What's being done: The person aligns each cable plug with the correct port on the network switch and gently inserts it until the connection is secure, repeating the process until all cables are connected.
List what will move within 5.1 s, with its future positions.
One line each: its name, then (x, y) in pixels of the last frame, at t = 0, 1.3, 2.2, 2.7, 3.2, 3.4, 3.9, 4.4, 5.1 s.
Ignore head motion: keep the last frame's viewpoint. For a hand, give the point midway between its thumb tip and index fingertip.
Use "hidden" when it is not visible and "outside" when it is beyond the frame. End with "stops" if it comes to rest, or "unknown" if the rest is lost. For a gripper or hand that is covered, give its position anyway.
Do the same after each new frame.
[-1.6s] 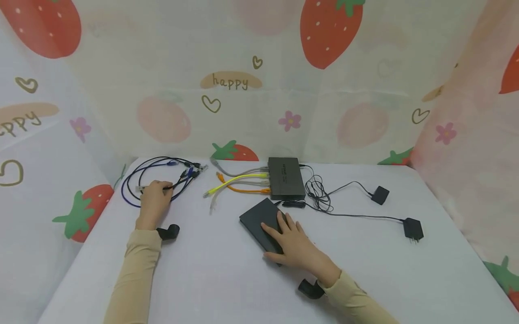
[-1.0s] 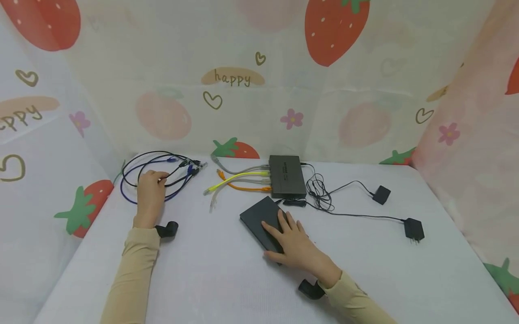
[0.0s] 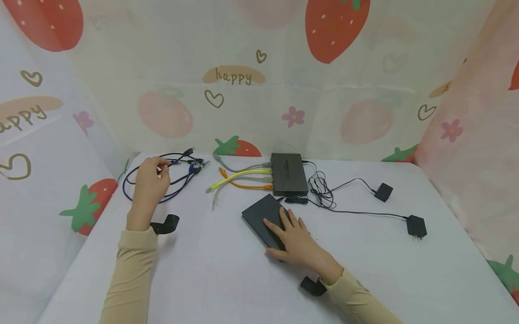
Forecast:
long black ethernet cable: (128, 174) (137, 162) (148, 166) (148, 190) (131, 221) (134, 224) (140, 231) stops
left hand: (171, 166) (150, 146) (163, 151) (169, 170) (185, 206) (193, 218) (202, 236) (210, 230) (213, 221)

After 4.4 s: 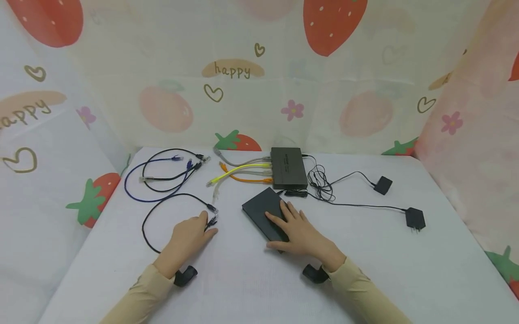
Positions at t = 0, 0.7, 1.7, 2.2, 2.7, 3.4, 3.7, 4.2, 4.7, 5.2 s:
long black ethernet cable: (144, 225) (145, 223) (183, 225) (193, 232) (195, 235) (195, 237) stops
left hand: (211, 223) (214, 214) (253, 241) (266, 244) (269, 244) stops
right hand: (263, 223) (263, 217) (266, 212) stops

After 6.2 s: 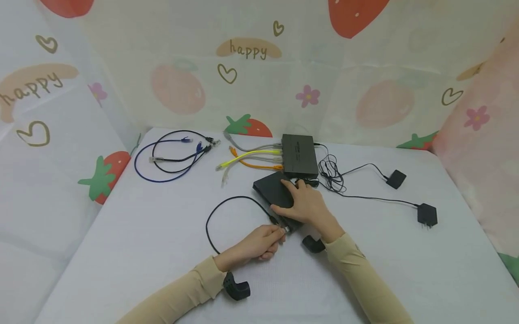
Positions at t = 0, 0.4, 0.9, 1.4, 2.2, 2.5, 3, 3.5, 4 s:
long black ethernet cable: (206, 225) (206, 225) (206, 222) (211, 233) (212, 232) (212, 232) (215, 234) stops

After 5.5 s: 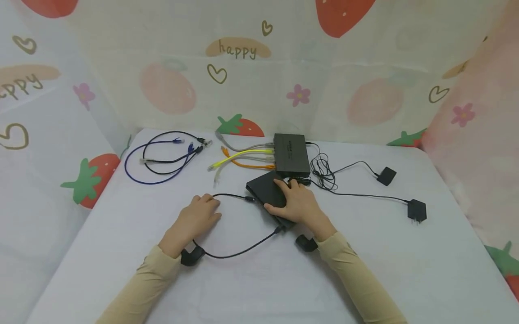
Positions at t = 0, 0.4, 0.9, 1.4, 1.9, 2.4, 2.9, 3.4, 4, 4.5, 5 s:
long black ethernet cable: (194, 240) (180, 253) (176, 261) (178, 273) (182, 288) (185, 290) stops
left hand: (220, 205) (183, 212) (148, 224) (139, 222) (157, 222) (171, 218) (179, 196) (172, 163) (176, 165) (177, 171) (172, 161)

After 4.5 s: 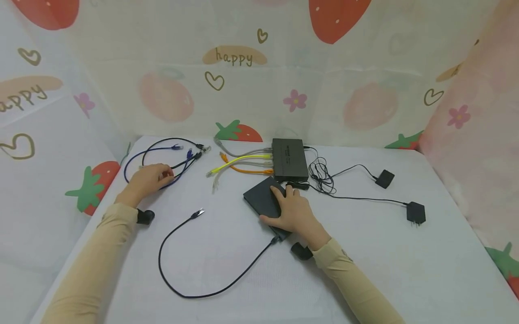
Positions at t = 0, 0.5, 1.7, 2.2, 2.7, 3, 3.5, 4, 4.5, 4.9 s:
long black ethernet cable: (144, 157) (138, 157) (142, 135) (143, 125) (153, 132) (150, 137) (148, 164) (146, 185) (144, 198) (144, 199)
left hand: (176, 177) (171, 166) (154, 131) (156, 118) (167, 125) (163, 129) (164, 158) (174, 191) (178, 216) (181, 218)

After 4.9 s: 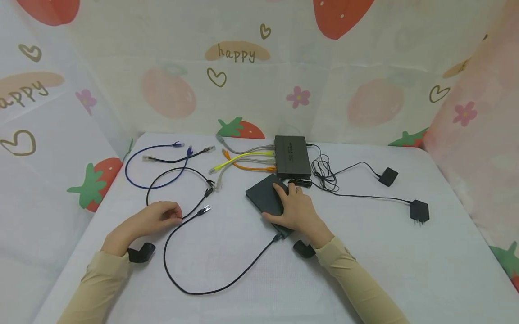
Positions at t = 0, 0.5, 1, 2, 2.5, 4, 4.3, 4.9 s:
long black ethernet cable: (147, 197) (148, 194) (147, 193) (146, 194) (148, 195) (112, 220) (140, 223) (168, 215)
left hand: (184, 216) (198, 187) (210, 181) (208, 191) (201, 186) (200, 195) (223, 210) (246, 221)

